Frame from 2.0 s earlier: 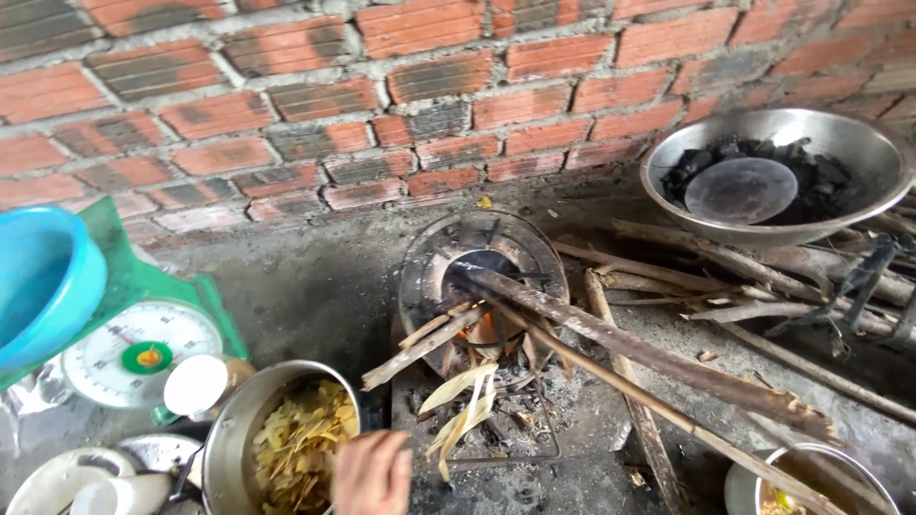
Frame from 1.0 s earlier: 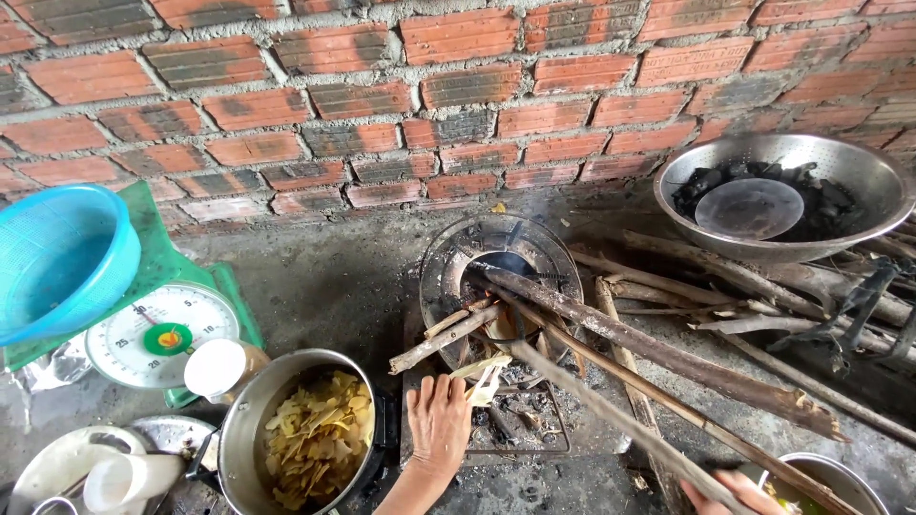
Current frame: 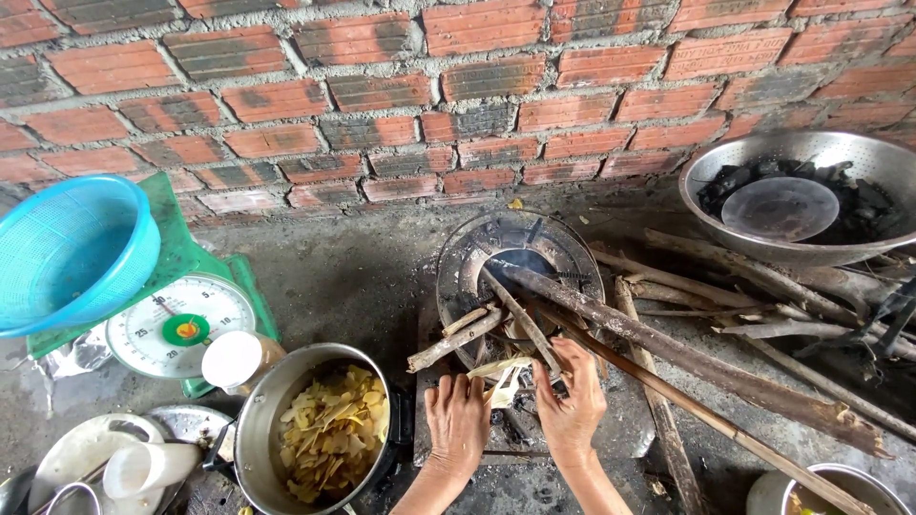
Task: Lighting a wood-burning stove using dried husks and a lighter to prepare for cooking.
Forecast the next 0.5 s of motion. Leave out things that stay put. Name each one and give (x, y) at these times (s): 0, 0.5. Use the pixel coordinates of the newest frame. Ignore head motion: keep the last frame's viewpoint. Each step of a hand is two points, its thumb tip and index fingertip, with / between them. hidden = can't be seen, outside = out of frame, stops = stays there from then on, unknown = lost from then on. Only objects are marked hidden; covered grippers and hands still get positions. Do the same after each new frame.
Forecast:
right hand: (536, 363)/(558, 345) (553, 407)/(558, 387)

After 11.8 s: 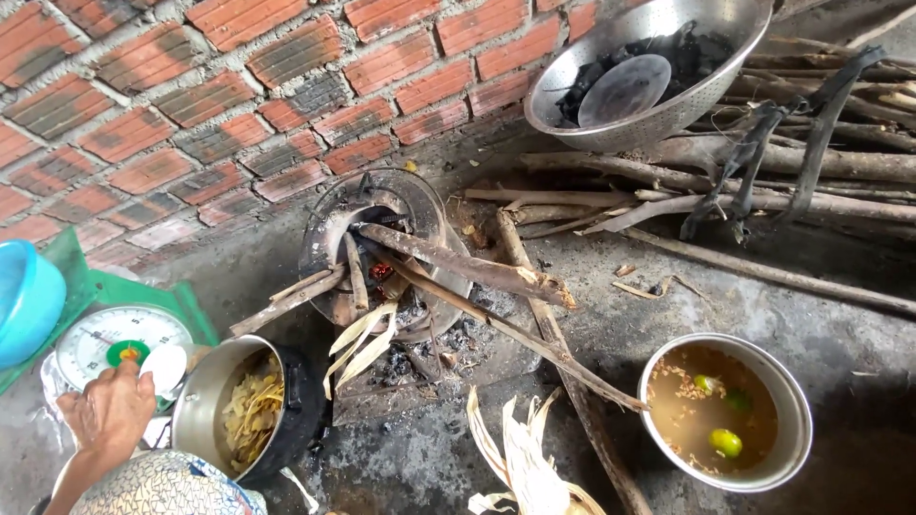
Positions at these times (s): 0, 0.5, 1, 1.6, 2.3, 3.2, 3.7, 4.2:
left hand: (143, 378)/(136, 379) (139, 368)/(135, 358) outside outside outside outside (371, 480)/(406, 457) (402, 488)/(431, 457)

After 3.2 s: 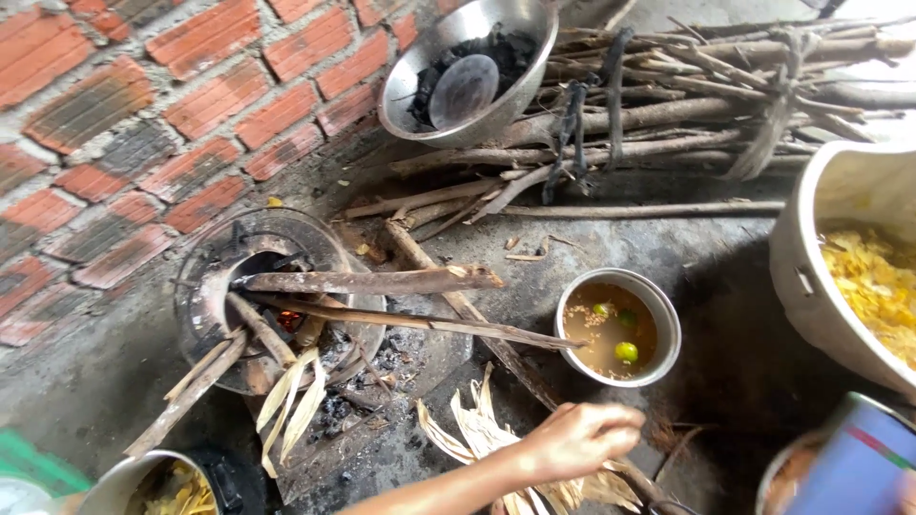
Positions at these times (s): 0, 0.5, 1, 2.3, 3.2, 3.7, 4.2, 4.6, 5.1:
smartphone: hidden hidden (828, 500) (687, 411) (690, 425) (690, 439) (781, 439) (740, 455) (733, 467)
left hand: (632, 437)/(641, 418) (359, 504)/(382, 470) (394, 494)/(407, 457) (642, 401)/(653, 380) (649, 415)/(661, 403) (653, 429)/(661, 407) (378, 490)/(386, 472) (323, 458)/(293, 422) (316, 449)/(291, 405)

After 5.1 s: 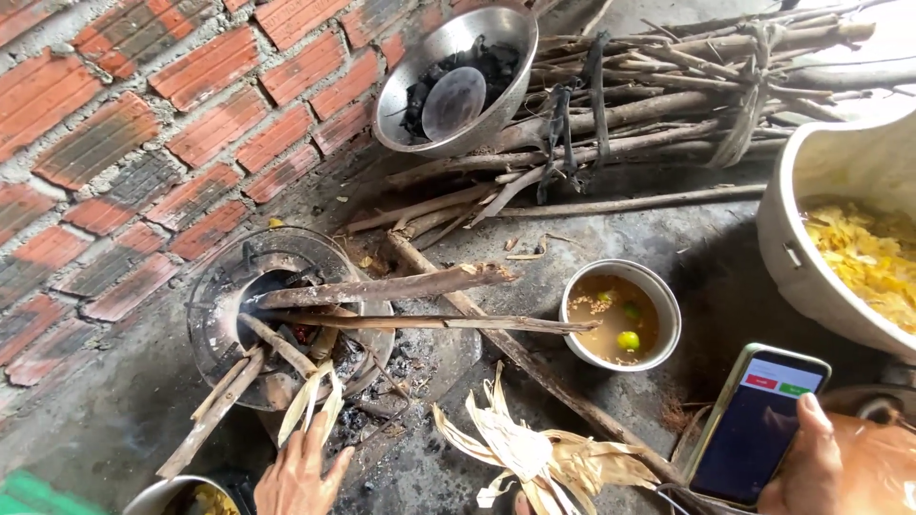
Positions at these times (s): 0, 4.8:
left hand: (351, 452)/(323, 412) (318, 417)/(296, 419)

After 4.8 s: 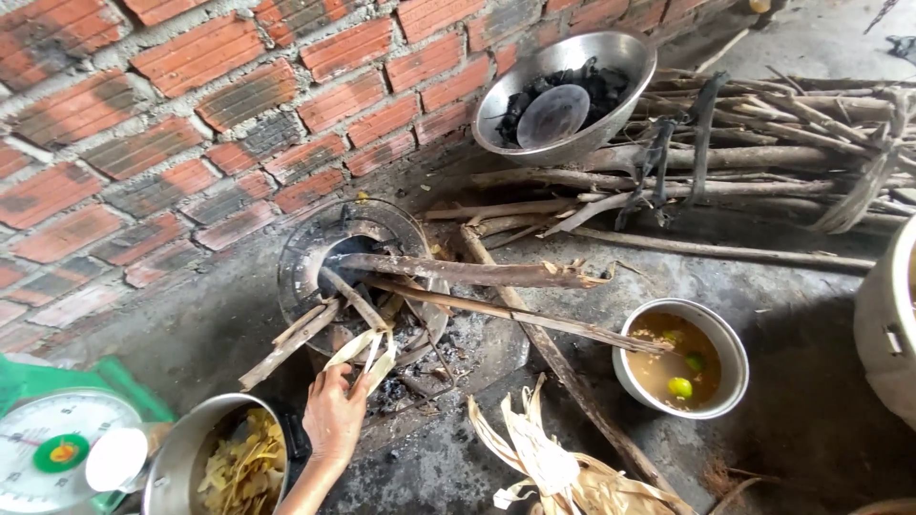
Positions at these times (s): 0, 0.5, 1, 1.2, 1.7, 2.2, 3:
small bunch of dried husk strips: (364, 359) (367, 347) stops
smartphone: hidden hidden outside outside outside (870, 495) (861, 483)
left hand: (369, 377)/(349, 373) (375, 360)/(365, 355) (370, 360)/(362, 360) (364, 361)/(359, 372) stops

